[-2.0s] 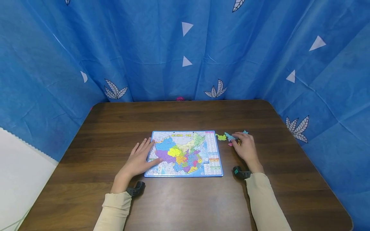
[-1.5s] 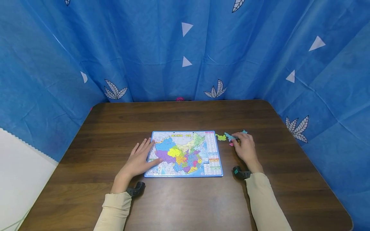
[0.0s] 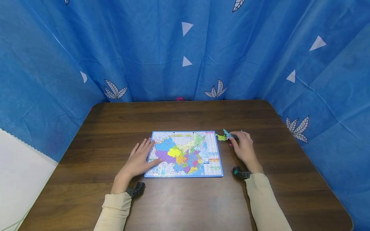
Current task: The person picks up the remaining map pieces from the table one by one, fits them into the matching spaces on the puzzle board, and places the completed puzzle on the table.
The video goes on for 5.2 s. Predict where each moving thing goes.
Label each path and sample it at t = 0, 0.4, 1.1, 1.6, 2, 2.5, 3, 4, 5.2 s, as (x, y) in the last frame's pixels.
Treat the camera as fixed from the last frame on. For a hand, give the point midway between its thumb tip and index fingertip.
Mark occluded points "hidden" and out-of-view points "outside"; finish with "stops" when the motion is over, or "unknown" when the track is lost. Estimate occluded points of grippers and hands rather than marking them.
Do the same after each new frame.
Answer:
long light-blue map piece: (231, 137) (230, 136) (227, 135) (223, 135) (221, 136) (217, 136) (214, 136) (209, 136) (198, 136)
right hand: (231, 137) (230, 137) (227, 136) (222, 136) (220, 137) (217, 138) (214, 139) (209, 139) (198, 138)

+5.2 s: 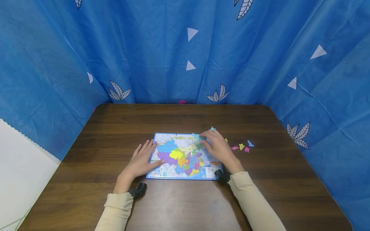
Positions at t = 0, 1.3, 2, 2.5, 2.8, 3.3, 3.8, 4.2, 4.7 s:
long light-blue map piece: (201, 138) (191, 143) (189, 146) (186, 147) stops
right hand: (200, 140) (188, 146) (186, 149) (184, 150) stops

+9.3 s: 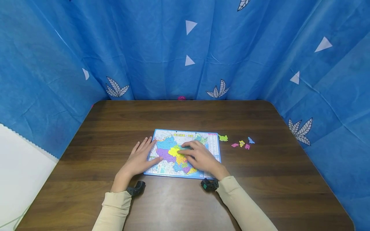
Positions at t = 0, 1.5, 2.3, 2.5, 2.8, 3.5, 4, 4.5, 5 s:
right hand: (180, 156) (184, 154) (189, 150) (190, 150) (193, 150) (203, 145) (207, 143) (214, 140) (218, 138)

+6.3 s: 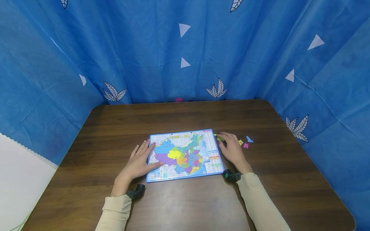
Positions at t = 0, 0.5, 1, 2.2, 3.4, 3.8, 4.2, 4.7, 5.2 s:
lime-green map piece: (220, 138) (220, 138) (220, 138) (220, 138) hidden (218, 137) (217, 137) (214, 136) (211, 132)

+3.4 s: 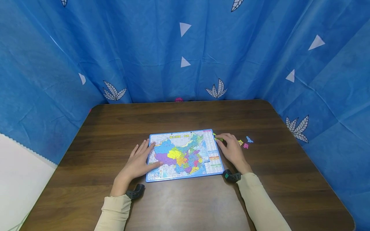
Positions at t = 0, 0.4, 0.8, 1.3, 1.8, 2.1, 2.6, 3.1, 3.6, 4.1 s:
lime-green map piece: hidden (218, 137) (217, 137) (215, 136) (211, 131) (208, 130) (203, 132) (201, 135) (201, 137) (201, 138)

